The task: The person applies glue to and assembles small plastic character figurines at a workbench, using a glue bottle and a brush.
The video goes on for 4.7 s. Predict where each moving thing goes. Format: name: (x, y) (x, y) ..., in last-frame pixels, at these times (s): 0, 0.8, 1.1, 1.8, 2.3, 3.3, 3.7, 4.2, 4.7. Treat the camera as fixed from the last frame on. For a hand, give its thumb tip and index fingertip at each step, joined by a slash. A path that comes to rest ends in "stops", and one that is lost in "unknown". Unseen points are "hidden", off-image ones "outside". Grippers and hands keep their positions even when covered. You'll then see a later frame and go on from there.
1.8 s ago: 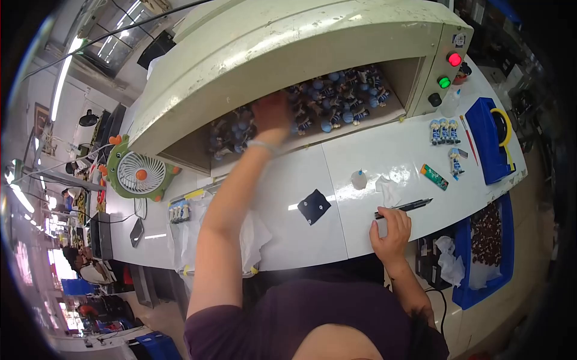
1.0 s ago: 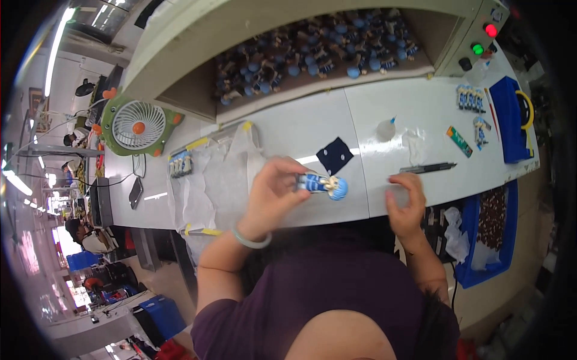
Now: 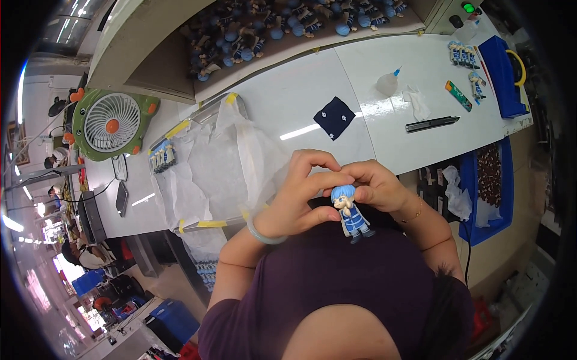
blue-haired plastic figurine: (350, 211) (338, 206) (336, 203) (338, 199) (317, 189) (298, 199) (305, 204) stops
glue bottle with blue nozzle: (387, 85) (387, 85) (387, 85) (387, 85) (387, 85) (377, 160) (370, 169) (372, 171) (372, 175)
left hand: (344, 222)/(345, 184) (334, 221)/(337, 184) (331, 208)/(332, 184) (331, 203)/(332, 182) (301, 177)/(322, 165) (285, 178)/(312, 180) (287, 189)/(305, 183) (282, 194)/(301, 181) (286, 192)/(306, 177)
right hand: (354, 196)/(326, 188) (351, 225)/(341, 226) (352, 219)/(335, 223) (356, 212)/(332, 219) (400, 111)/(416, 100) (367, 177)/(366, 147) (374, 171)/(368, 150) (381, 170)/(373, 154) (381, 179)/(369, 165)

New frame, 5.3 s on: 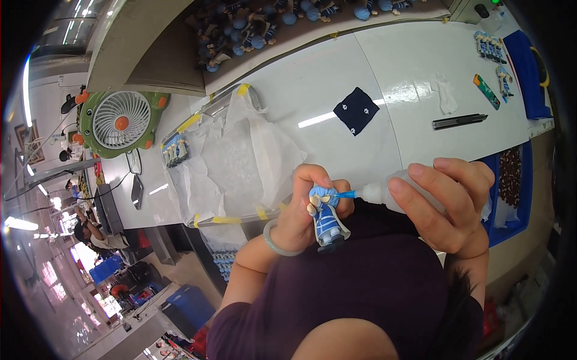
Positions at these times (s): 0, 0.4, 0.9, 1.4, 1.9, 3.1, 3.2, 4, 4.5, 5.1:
blue-haired plastic figurine: (326, 217) (327, 215) (324, 221) (342, 212) (354, 196) (347, 196) (348, 199) (349, 213) (357, 210) (352, 214)
glue bottle with blue nozzle: (397, 193) (397, 191) (427, 82) (421, 82) stops
small white tissue: (445, 95) (445, 95) (445, 95) (445, 95) (445, 95) (429, 147) (398, 149) (391, 118) stops
left hand: (302, 203)/(327, 182) (306, 203)/(327, 179) (303, 211)/(324, 192) (330, 222)/(326, 200) (325, 190)/(339, 167) (321, 170)/(347, 170) (324, 174)/(349, 173) (337, 187)/(348, 179) (337, 204)/(348, 184) (339, 213)/(344, 193)
right hand: (407, 198)/(398, 187) (410, 198)/(399, 188) (420, 88)/(425, 71) (391, 209)/(398, 159) (353, 212)/(356, 190) (435, 138)/(436, 130) (420, 152)/(421, 145) (397, 174)/(400, 142) (357, 223)/(360, 208) (352, 227)/(356, 214)

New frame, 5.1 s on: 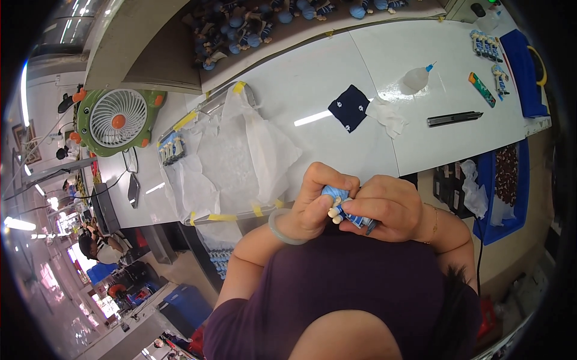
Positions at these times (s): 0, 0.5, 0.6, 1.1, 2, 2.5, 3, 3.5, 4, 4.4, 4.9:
blue-haired plastic figurine: (346, 209) (350, 213) (353, 211) (356, 208) (347, 217) (338, 215) (334, 226) (305, 204) (297, 224) (290, 223) (294, 229)
glue bottle with blue nozzle: (415, 80) (415, 80) (415, 80) (417, 78) (407, 120) (398, 152) (392, 158) (382, 167) (372, 182) (363, 189) (373, 200)
left hand: (333, 208)/(338, 189) (343, 220)/(346, 198) (349, 225)/(350, 197) (348, 250)/(357, 200) (337, 242)/(351, 205) (334, 247)/(335, 200) (332, 201)/(332, 177) (306, 220)/(320, 191) (305, 246)/(301, 213) (298, 244)/(293, 222) (320, 247)/(292, 221)
right hand: (346, 222)/(350, 209) (428, 147)/(448, 110) (437, 116)/(457, 85) (406, 86)/(417, 58) (400, 127)/(398, 113) (388, 162)/(386, 142) (380, 173)/(377, 152) (374, 181)/(371, 159) (365, 197)/(360, 169) (359, 203)/(354, 175) (391, 201)/(368, 180)

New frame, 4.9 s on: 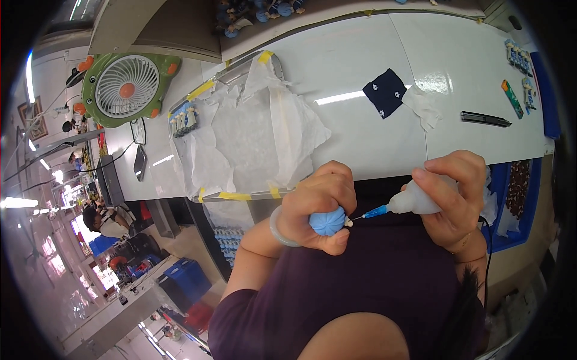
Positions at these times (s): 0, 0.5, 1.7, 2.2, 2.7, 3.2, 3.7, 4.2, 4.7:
blue-haired plastic figurine: (328, 221) (330, 223) (331, 221) (337, 187) (364, 194) (370, 207) (370, 207) (376, 182) (382, 176)
glue bottle with blue nozzle: (418, 198) (416, 202) hidden (466, 81) (464, 75) stops
left hand: (354, 243)/(328, 212) (359, 241)/(329, 214) (358, 237)/(332, 211) (307, 174)/(345, 162) (348, 172)/(366, 134) (374, 209)/(377, 153) (373, 208)/(374, 165) (373, 189)/(375, 140) (377, 177)/(374, 138)

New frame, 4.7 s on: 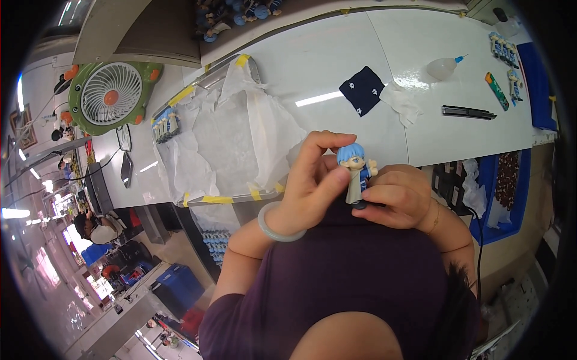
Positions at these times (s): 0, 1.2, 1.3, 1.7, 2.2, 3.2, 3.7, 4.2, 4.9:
blue-haired plastic figurine: (356, 175) (351, 179) (341, 174) (339, 185) (330, 188) (326, 188) (326, 187) (325, 182) (343, 176)
glue bottle with blue nozzle: (442, 68) (442, 68) (442, 68) (438, 71) (397, 145) (398, 161) (397, 162) (409, 149) (456, 63)
left hand: (350, 176)/(347, 137) (338, 159)/(351, 148) (330, 151)/(346, 145) (331, 154)/(359, 167) (324, 167)/(349, 169) (318, 162)/(341, 166) (318, 160)/(340, 164) (312, 157)/(340, 162) (322, 154)/(343, 119)
right hand: (355, 211)/(368, 194) (362, 223)/(363, 202) (417, 173)/(428, 155) (429, 79)/(432, 61) (388, 158)/(385, 130) (409, 169)/(400, 148) (406, 169)/(398, 152) (422, 149)/(414, 129) (451, 73)/(467, 60)

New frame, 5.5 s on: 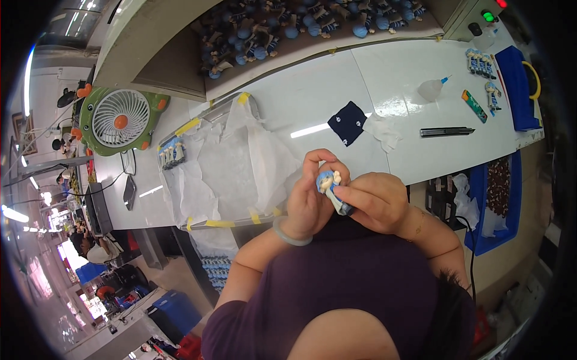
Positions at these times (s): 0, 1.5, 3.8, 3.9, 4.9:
blue-haired plastic figurine: (334, 190) (230, 171) (187, 148) stops
left hand: (310, 167)/(328, 155) (257, 185)/(221, 148) (191, 161)/(188, 135) (190, 159)/(186, 133) (195, 159)/(187, 133)
right hand: (348, 205)/(342, 190) (338, 187)/(330, 181) (360, 168)/(354, 158) stops

